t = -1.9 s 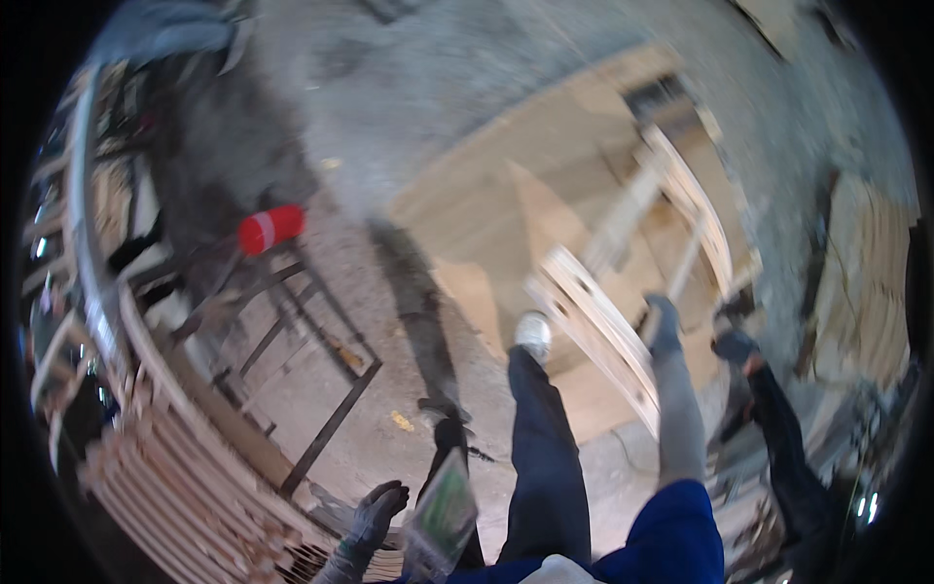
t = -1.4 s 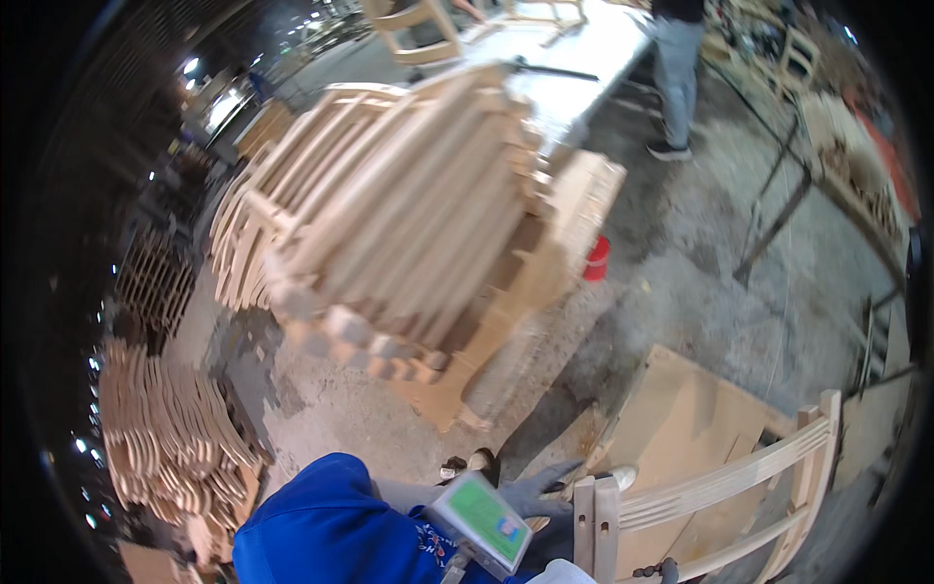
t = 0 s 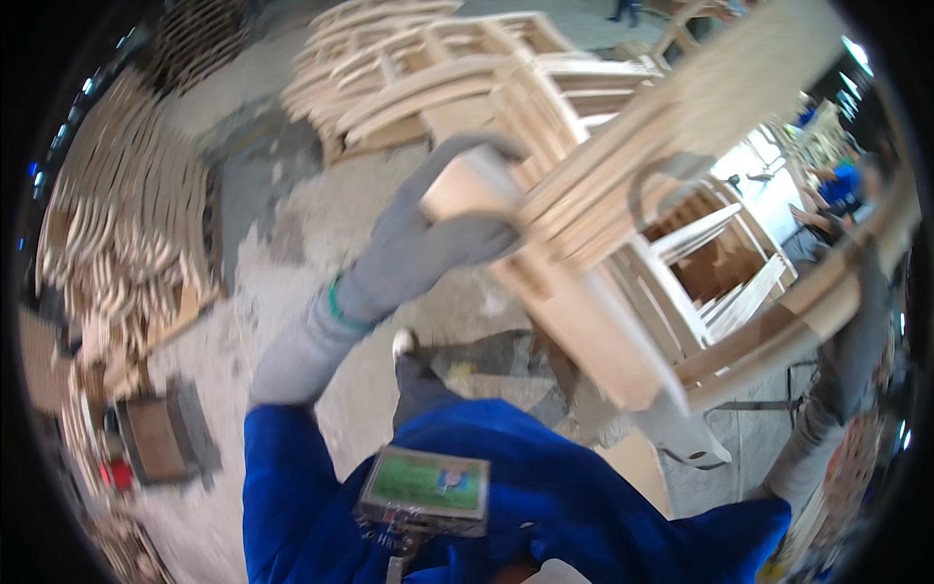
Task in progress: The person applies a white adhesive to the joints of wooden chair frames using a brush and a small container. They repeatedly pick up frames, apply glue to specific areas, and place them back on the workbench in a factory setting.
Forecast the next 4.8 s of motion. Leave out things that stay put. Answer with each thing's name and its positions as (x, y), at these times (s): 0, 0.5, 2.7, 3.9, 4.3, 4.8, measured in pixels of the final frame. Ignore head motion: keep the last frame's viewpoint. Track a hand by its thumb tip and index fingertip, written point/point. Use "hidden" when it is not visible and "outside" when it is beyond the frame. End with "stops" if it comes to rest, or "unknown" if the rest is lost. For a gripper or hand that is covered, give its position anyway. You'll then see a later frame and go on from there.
pair of short wooden chair frames: (700, 255) (556, 117) (618, 128) stops
thin glue brush: hidden hidden (516, 60) (596, 16) (594, 65) (461, 49)
left hand: (496, 219)/(505, 157) (365, 39)/(387, 51) (492, 35)/(496, 39) (546, 81)/(552, 83) (544, 114)/(535, 117) (499, 93)/(501, 99)
right hand: (841, 279)/(855, 243) (610, 93)/(613, 74) (667, 122)/(666, 115) (581, 6)/(588, 5) (588, 50)/(601, 56) (466, 47)/(483, 24)

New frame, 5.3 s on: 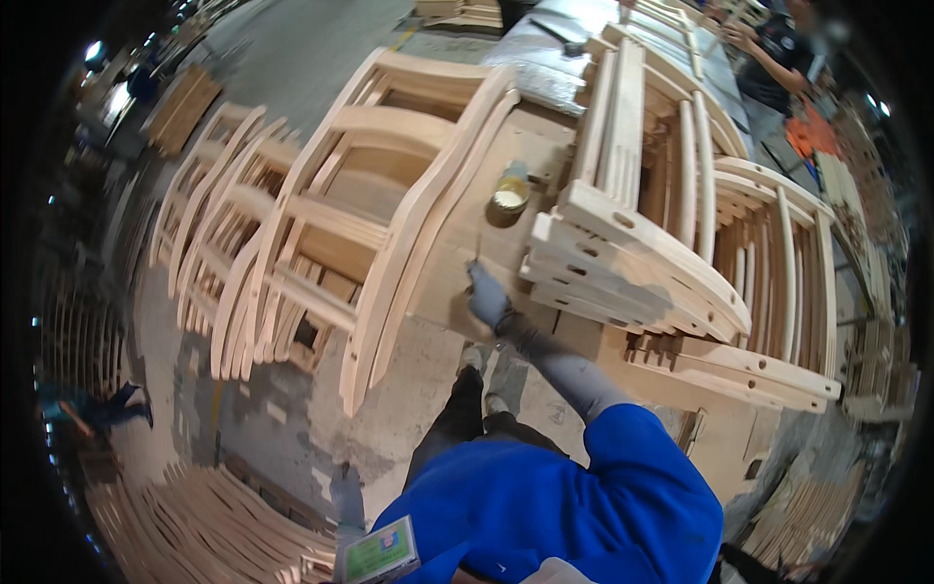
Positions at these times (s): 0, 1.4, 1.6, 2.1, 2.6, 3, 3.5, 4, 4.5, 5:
thin glue brush: (477, 260) (494, 246) stops
tall wooden chair back frame: (241, 234) (241, 234) (241, 234) (241, 234) (250, 275) (254, 276) (268, 258) (259, 259) (243, 305) (226, 325)
left hand: (353, 466)/(351, 460) (277, 502)/(282, 506) (279, 493)/(286, 498) (202, 415)/(197, 409) (190, 325)/(184, 310) (192, 326)/(187, 306) (189, 326)/(197, 329) (197, 327)/(206, 332) (188, 356)/(197, 361) (173, 345)/(183, 350)
right hand: (472, 287)/(467, 260) (484, 253)/(510, 261) (481, 226)/(517, 236) (239, 307)/(244, 301) (232, 321)/(247, 331) (239, 307)/(240, 311) (238, 312)/(255, 305) (212, 304)/(231, 294) (204, 351)/(228, 340) (203, 374)/(235, 365)

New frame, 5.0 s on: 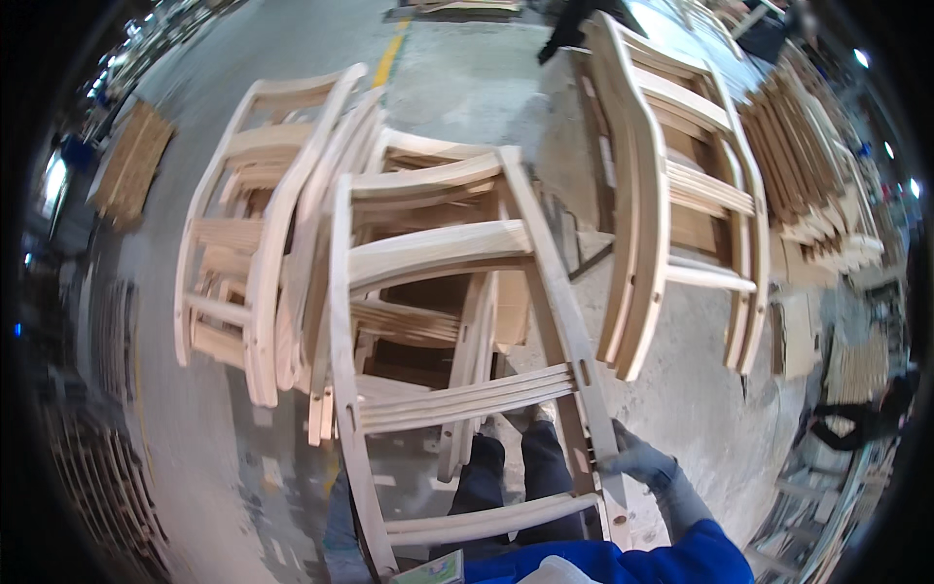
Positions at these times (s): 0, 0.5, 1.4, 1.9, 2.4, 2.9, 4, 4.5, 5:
tall wooden chair back frame: (460, 383) (457, 378) (666, 190) (685, 173) (690, 175) (692, 168) (709, 166) stops
tall wooden chair back frame: (409, 321) (409, 321) (409, 321) (409, 321) (409, 321) (409, 321) (413, 312) (477, 301) (630, 185)
left hand: (336, 468)/(357, 467) (332, 411)/(360, 411) (578, 206)/(593, 228) (652, 190)/(617, 162) (670, 194)/(651, 142) (680, 293)/(642, 247) (333, 437)/(319, 424) (431, 473)/(415, 462) (480, 447)/(452, 422)
right hand: (596, 458)/(589, 417) (603, 387)/(578, 386) (769, 242)/(750, 236) (761, 219)/(763, 204) (763, 216)/(763, 200) (767, 192)/(766, 175) (474, 345)/(495, 335) (557, 339)/(596, 295) (744, 254)/(745, 224)

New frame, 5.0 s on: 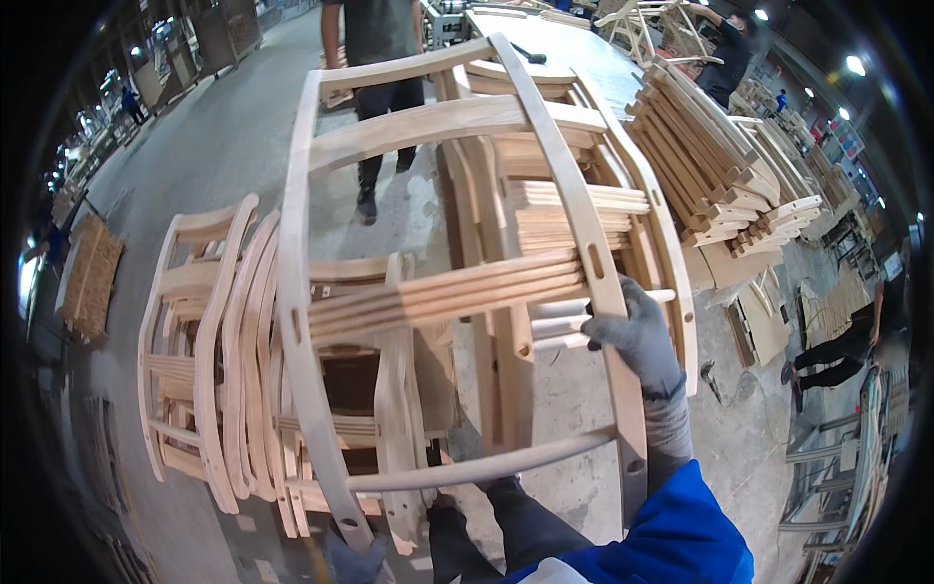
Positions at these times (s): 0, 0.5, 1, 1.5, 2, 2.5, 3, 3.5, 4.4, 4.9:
tall wooden chair back frame: (450, 289) (554, 201) (558, 196) (565, 189) (568, 177) (569, 188) (594, 176) (585, 191) stops
left hand: (376, 538)/(351, 519) (487, 415)/(453, 384) (496, 414)/(456, 376) (497, 413)/(458, 371) (518, 370)/(471, 329) (519, 394)/(468, 360) (501, 510)/(469, 486) outside (609, 539)/(590, 504) (702, 410)/(673, 373)
right hand: (586, 328)/(593, 286) (659, 257)/(674, 226) (661, 284)/(673, 248) (671, 275)/(684, 233) (668, 254)/(678, 216) (674, 261)/(681, 227) (697, 315)/(709, 290) (559, 526)/(574, 505) (657, 546)/(659, 545) (700, 502)/(697, 496)

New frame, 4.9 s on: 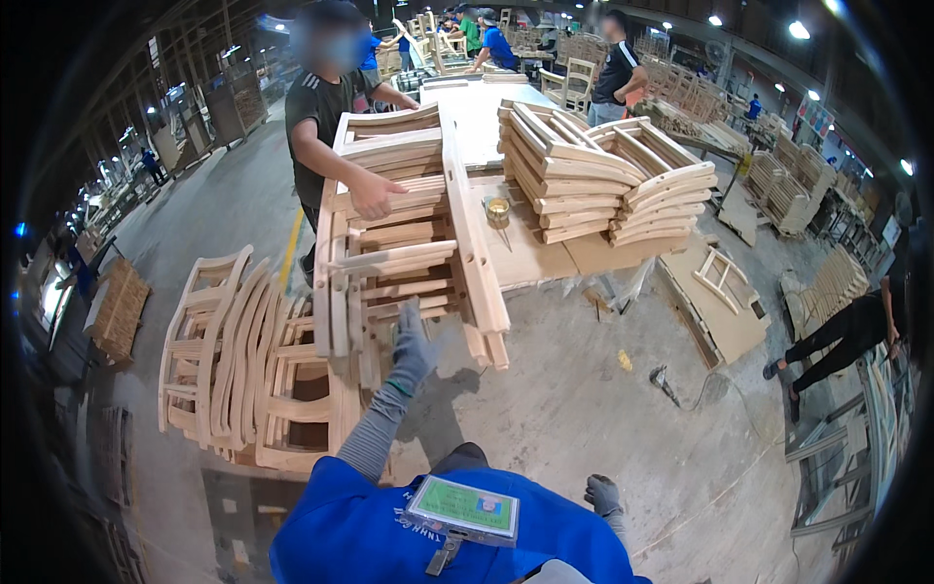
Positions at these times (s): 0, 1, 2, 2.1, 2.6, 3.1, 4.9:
thin glue brush: (505, 237) (505, 237) (505, 237) (505, 237) (512, 210) (554, 131) (619, 122)
small glue cup with handle: (498, 212) (498, 212) (498, 212) (498, 212) (498, 212) (498, 212) (538, 121)
left hand: (450, 328)/(409, 296) (445, 271)/(438, 264) (525, 237)/(506, 235) (520, 239)/(497, 228) (518, 212)/(521, 220) (549, 124)/(557, 137) (530, 108)/(539, 109)
right hand: (588, 477)/(590, 473) (583, 329)/(580, 329) (626, 250)/(621, 252) (630, 241)/(625, 243) (618, 168)/(615, 166) (560, 130)/(558, 124) (624, 123)/(617, 119)

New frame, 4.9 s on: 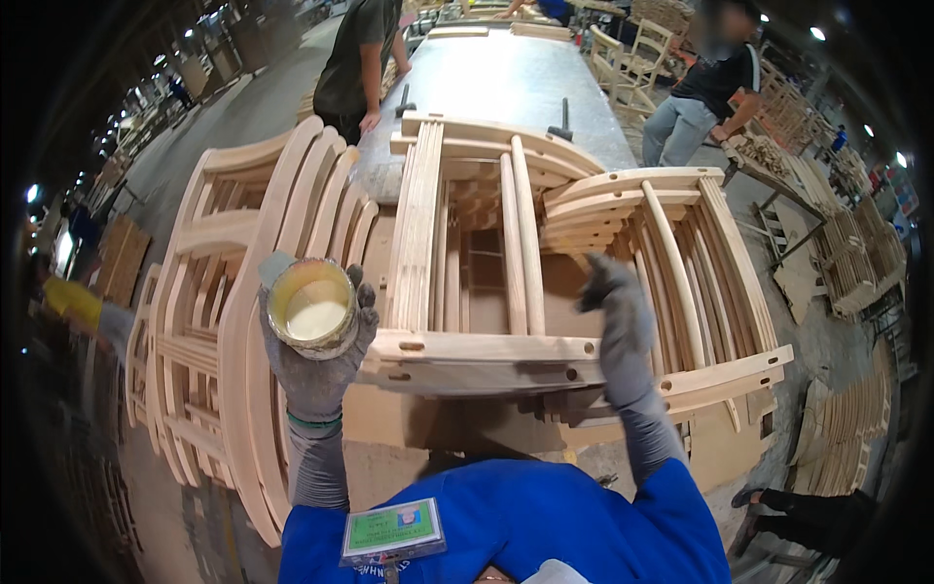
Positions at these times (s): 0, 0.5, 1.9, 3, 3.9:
thin glue brush: (591, 274) (653, 317) (666, 333) (651, 320) (606, 297)
small glue cup with handle: (312, 307) (489, 335) (465, 339) (475, 340) (528, 318)
left hand: (269, 299)/(324, 263) (423, 306)/(482, 287) (467, 339)/(470, 300) (440, 319)/(465, 294) (478, 283)/(529, 279)
right hand: (600, 286)/(590, 263) (644, 321)/(648, 303) (683, 321)/(674, 318) (624, 328)/(625, 327) (621, 282)/(605, 282)

